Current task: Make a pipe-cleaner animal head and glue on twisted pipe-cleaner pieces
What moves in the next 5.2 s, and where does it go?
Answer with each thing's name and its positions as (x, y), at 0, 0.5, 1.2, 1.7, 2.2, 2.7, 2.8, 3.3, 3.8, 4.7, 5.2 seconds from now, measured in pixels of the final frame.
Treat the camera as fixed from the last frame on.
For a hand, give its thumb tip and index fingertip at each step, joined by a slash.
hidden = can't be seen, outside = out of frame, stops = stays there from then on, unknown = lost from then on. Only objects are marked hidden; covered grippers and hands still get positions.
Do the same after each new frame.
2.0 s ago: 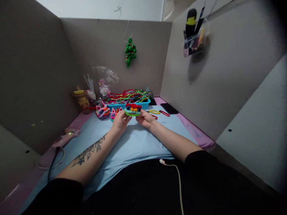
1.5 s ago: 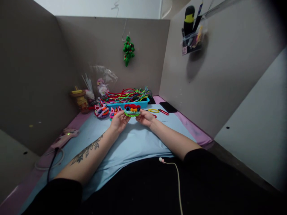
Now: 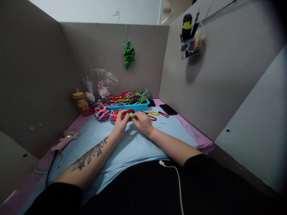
left hand: (129, 114)/(128, 112) (129, 114)/(128, 112) (130, 115)/(129, 112) (131, 116)/(130, 112) (130, 115)/(129, 111) (130, 116)/(129, 112) (130, 115)/(129, 111) (130, 115)/(129, 111) (128, 114)/(126, 110) (125, 113)/(120, 109) (123, 111)/(121, 109)
right hand: (133, 119)/(133, 119) (134, 118)/(132, 116) (136, 117)/(133, 114) (135, 118)/(132, 114) (135, 117)/(132, 115) (133, 118)/(131, 115) (133, 119)/(131, 115) (132, 120)/(130, 116) (132, 119)/(132, 113) (137, 113)/(137, 111) (135, 115)/(135, 114)

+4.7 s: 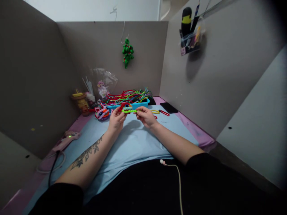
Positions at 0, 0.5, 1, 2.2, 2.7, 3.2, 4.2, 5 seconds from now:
multicolored pipe-cleaner animal head with red top and green jaw: (127, 109) (126, 110) (126, 109) (126, 112) (130, 122) (132, 124) (131, 128) (132, 130)
left hand: (125, 113)/(120, 108) (123, 111)/(120, 109) (122, 111)/(120, 110) (118, 111)/(121, 109) (125, 113)/(129, 113) (127, 120)/(127, 122) (130, 123)/(130, 125) (131, 125)/(130, 128)
right hand: (137, 112)/(137, 110) (134, 115)/(135, 113) (133, 116)/(135, 113) (135, 114)/(138, 112) (134, 117)/(136, 114) (134, 118)/(135, 116) (134, 122)/(134, 120) (133, 124)/(134, 121)

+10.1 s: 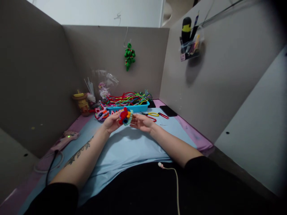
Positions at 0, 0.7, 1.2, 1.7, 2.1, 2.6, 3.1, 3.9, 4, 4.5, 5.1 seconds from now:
multicolored pipe-cleaner animal head with red top and green jaw: (126, 116) (126, 116) (128, 119) (128, 119) (127, 118) (127, 118) (126, 117) (126, 117) (126, 117) (128, 124) (131, 125)
left hand: (122, 115)/(125, 109) (122, 115)/(125, 111) (123, 117)/(127, 115) (123, 122)/(127, 115) (123, 121)/(126, 115) (123, 120)/(125, 114) (122, 119)/(125, 113) (122, 117)/(125, 113) (121, 116)/(126, 114) (126, 119)/(130, 121) (125, 118)/(126, 115)
right hand: (134, 114)/(133, 116) (134, 117)/(133, 117) (132, 118)/(133, 118) (133, 119)/(132, 115) (133, 121)/(132, 115) (134, 118)/(132, 115) (133, 120)/(132, 117) (134, 119)/(133, 117) (133, 120)/(133, 118) (131, 127)/(130, 113) (134, 128)/(129, 121)

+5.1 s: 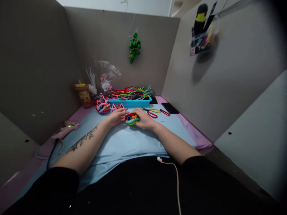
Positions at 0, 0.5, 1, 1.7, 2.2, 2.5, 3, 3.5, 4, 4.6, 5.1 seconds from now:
multicolored pipe-cleaner animal head with red top and green jaw: (132, 119) (135, 117) (137, 117) (136, 117) (135, 117) (134, 117) (133, 117) (133, 117) (133, 118) (137, 108) (133, 108)
left hand: (126, 112)/(127, 109) (133, 125)/(135, 112) (133, 123)/(136, 114) (131, 124)/(134, 113) (132, 121)/(134, 114) (132, 125)/(133, 111) (131, 123)/(133, 113) (131, 125)/(132, 115) (131, 126)/(132, 116) (131, 117)/(128, 107) (131, 110)/(131, 106)
right hand: (134, 123)/(130, 115) (135, 122)/(134, 114) (136, 122)/(134, 115) (137, 122)/(134, 115) (135, 123)/(133, 115) (135, 123)/(133, 114) (137, 123)/(132, 111) (137, 125)/(132, 112) (136, 126)/(131, 113) (137, 115)/(138, 105) (135, 115)/(137, 103)

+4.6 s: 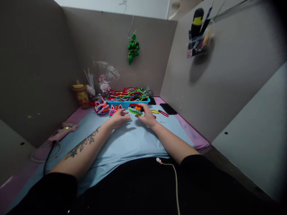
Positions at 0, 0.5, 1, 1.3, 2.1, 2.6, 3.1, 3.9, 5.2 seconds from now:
multicolored pipe-cleaner animal head with red top and green jaw: (136, 109) (132, 109) (131, 108) (131, 108) (131, 109) (131, 109) (130, 108) (134, 112) (132, 119)
left hand: (130, 118)/(127, 108) (130, 111)/(130, 107) (129, 113)/(128, 108) (129, 113)/(128, 108) (130, 112)/(128, 110) (130, 112)/(128, 110) (129, 111)/(126, 110) (131, 116)/(127, 110) (120, 120)/(121, 118)
right hand: (136, 116)/(137, 105) (134, 116)/(136, 103) (135, 114)/(136, 105) (136, 115)/(137, 106) (137, 114)/(137, 108) (136, 114)/(137, 108) (134, 118)/(136, 106) (137, 117)/(134, 108) (143, 117)/(137, 110)

